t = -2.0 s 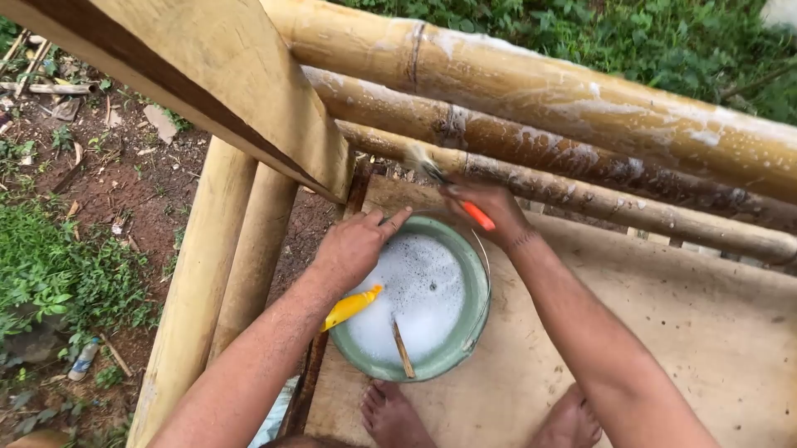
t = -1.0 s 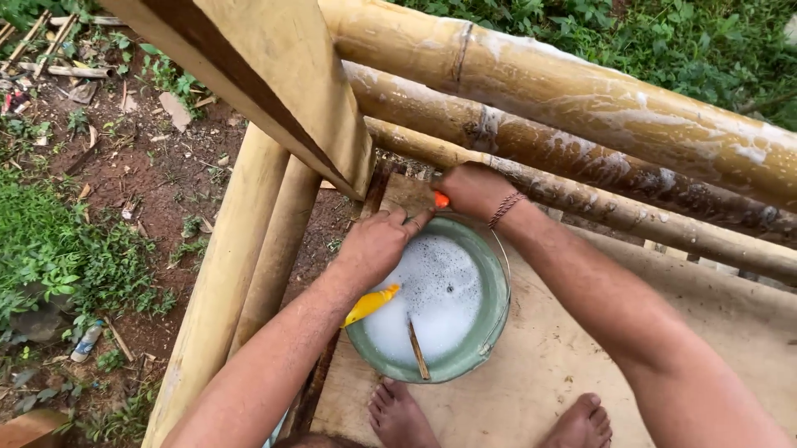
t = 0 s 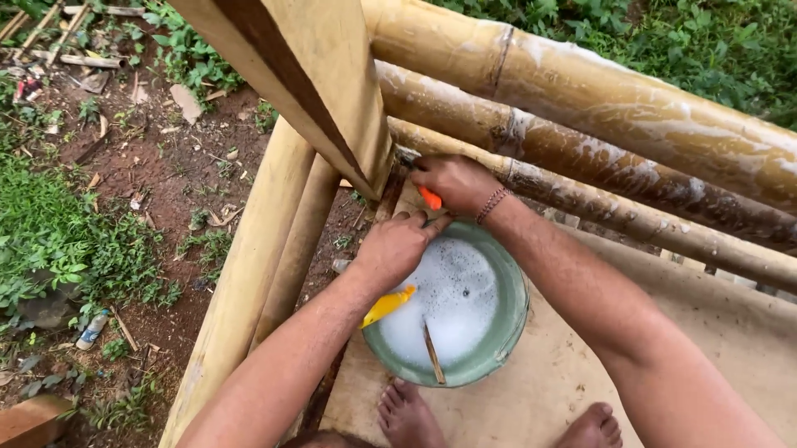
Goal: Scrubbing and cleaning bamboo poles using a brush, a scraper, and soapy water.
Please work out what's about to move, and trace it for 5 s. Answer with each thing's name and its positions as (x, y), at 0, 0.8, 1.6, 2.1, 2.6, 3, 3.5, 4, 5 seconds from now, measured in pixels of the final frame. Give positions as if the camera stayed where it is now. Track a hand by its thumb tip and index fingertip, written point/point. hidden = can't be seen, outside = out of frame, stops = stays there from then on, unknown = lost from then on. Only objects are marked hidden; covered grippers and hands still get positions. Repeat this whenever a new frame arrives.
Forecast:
paintbrush with orange-tipped handle: (417, 180) (492, 193) (507, 208) (533, 208) (550, 218) (504, 310) (590, 247) (543, 184) (498, 183)
left hand: (417, 234)/(446, 218) (417, 232)/(447, 214) (407, 233)/(440, 213) (404, 233)/(439, 213) (413, 232)/(432, 211) (448, 233)/(472, 222) (446, 230)/(450, 232) (432, 252)/(439, 242) (434, 236)/(435, 241)
right hand: (431, 184)/(421, 183) (496, 202)/(500, 204) (509, 219)/(511, 218) (524, 210)/(529, 209) (541, 217)/(542, 218) (504, 316)/(506, 317) (569, 241)/(571, 234) (529, 172)/(536, 167) (480, 181)/(487, 179)

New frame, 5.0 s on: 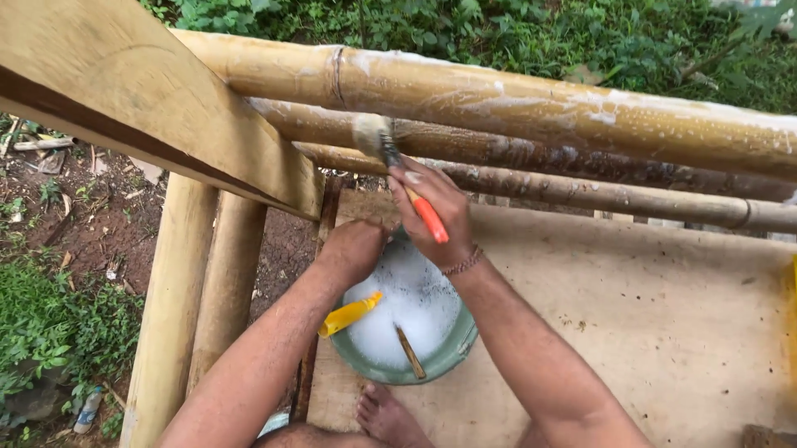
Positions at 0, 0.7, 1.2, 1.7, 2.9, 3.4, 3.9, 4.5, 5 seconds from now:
paintbrush with orange-tipped handle: (402, 177) (459, 170) (490, 161) (486, 168) (470, 188) (468, 195) (463, 198) (431, 196) (449, 170)
yellow-handled scraper: (360, 309) (360, 309) (365, 294) (330, 208) (350, 175) (353, 177) stops
left hand: (376, 237)/(379, 242) (382, 231)/(373, 226) (347, 295)/(349, 296) (315, 240)/(306, 220) (369, 202)/(360, 217) (371, 212)/(362, 221) stops
right hand: (386, 178)/(390, 175) (454, 176)/(458, 170) (478, 161)/(481, 157) (471, 163)/(476, 160) (457, 187)/(461, 184) (461, 196)/(458, 196) (458, 202)/(458, 202) (423, 206)/(420, 199) (432, 163)/(442, 162)

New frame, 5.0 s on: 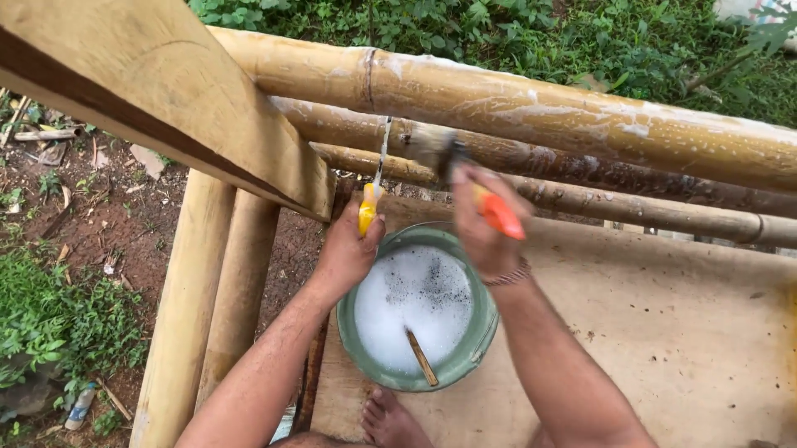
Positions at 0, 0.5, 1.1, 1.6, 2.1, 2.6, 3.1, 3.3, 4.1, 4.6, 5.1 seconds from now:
paintbrush with orange-tipped handle: (466, 178) (481, 164) (478, 155) (477, 176) (546, 188) (567, 197) (528, 194) (470, 185) (441, 183) (445, 184) (455, 178)
right hand: (449, 171)/(459, 170) (480, 157)/(487, 155) (465, 153)/(479, 148) (473, 166)/(476, 169) (539, 179)/(545, 183) (560, 186)/(567, 193) (516, 185)/(520, 182) (460, 177)/(464, 172) (418, 183)/(420, 175) (427, 184)/(424, 177) (436, 173)/(433, 171)

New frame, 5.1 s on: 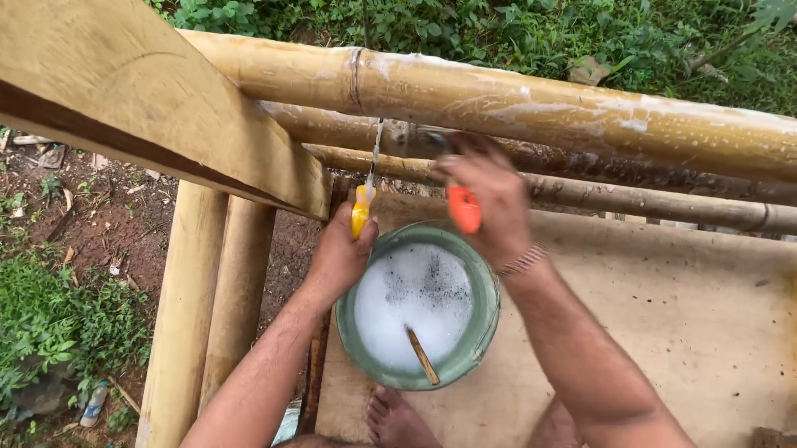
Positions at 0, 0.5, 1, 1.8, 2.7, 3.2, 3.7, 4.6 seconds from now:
paintbrush with orange-tipped handle: (453, 178) (443, 178) (447, 173) (500, 181) (482, 199) (485, 206) (545, 200) (519, 204)
yellow-handled scraper: (367, 188) (367, 189) (369, 187) (372, 184) (372, 187) (370, 186) (370, 185) (392, 189)
left hand: (380, 224)/(367, 226) (380, 225)/(368, 228) (381, 225)/(367, 228) (384, 219)/(372, 222) (379, 220)/(371, 218) (379, 223)/(367, 221) (379, 222)/(366, 224) (398, 227)/(383, 232)
right hand: (434, 173)/(430, 171) (424, 173)/(423, 171) (443, 172)/(430, 166) (486, 177)/(479, 172) (474, 201)/(461, 200) (491, 219)/(467, 215) (535, 187)/(529, 191) (506, 201)/(500, 201)

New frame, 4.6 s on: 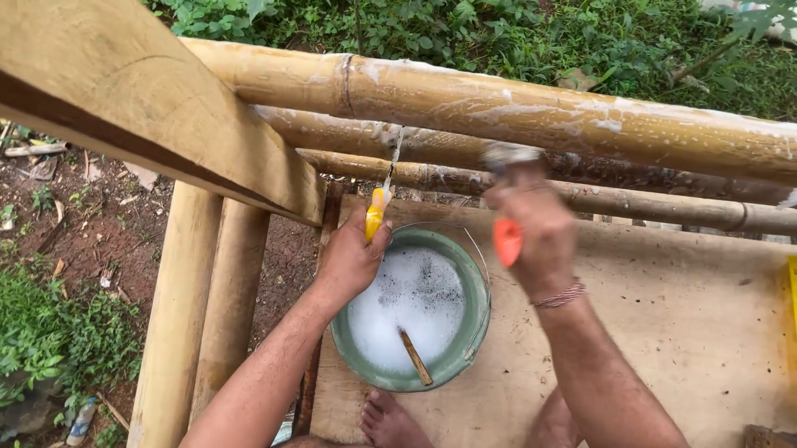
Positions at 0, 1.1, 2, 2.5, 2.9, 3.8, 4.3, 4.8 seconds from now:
paintbrush with orange-tipped handle: (509, 203) (549, 204) (548, 196) (492, 199) (478, 194) (450, 197) (492, 189) (450, 183)
right hand: (497, 200)/(490, 200) (552, 197)/(532, 200) (548, 188)/(531, 188) (478, 197)/(469, 193) (471, 189)/(460, 185) (438, 202)/(435, 200) (478, 181)/(470, 181) (441, 180)/(433, 179)

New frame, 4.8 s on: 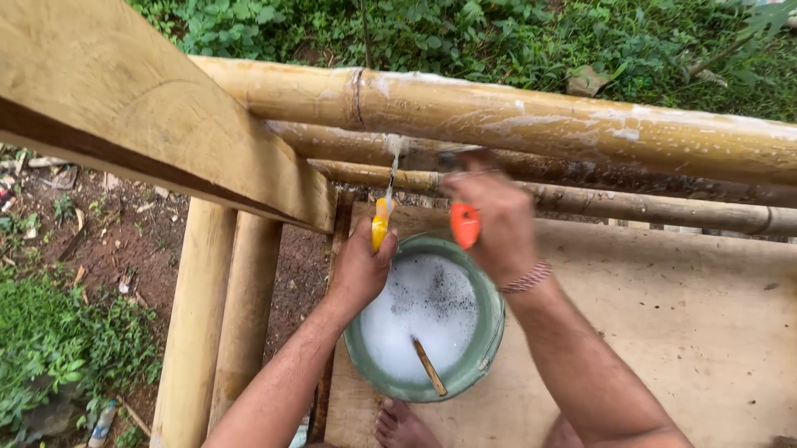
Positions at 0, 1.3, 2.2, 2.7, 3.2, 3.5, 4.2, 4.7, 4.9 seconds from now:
paintbrush with orange-tipped handle: (460, 193) (427, 191) (426, 184) (429, 194) (450, 186) (442, 193) (519, 207) (494, 192) (504, 216)
yellow-handled scraper: (387, 200) (386, 201) (385, 202) (385, 203) (386, 200) (387, 201) (394, 202) (404, 206) (405, 206)
left hand: (396, 236)/(384, 242) (396, 237)/(384, 241) (395, 236)/(383, 239) (398, 239)/(385, 243) (398, 234)/(386, 238) (400, 234)/(387, 240) (404, 238)/(391, 242) (413, 239)/(399, 246) (414, 241)/(399, 247)
right hand: (450, 190)/(442, 190) (417, 178)/(411, 184) (421, 176)/(417, 178) (421, 182)/(415, 187) (443, 184)/(435, 184) (437, 185)/(426, 185) (507, 197)/(499, 202) (488, 190)/(480, 186) (497, 216)/(487, 217)

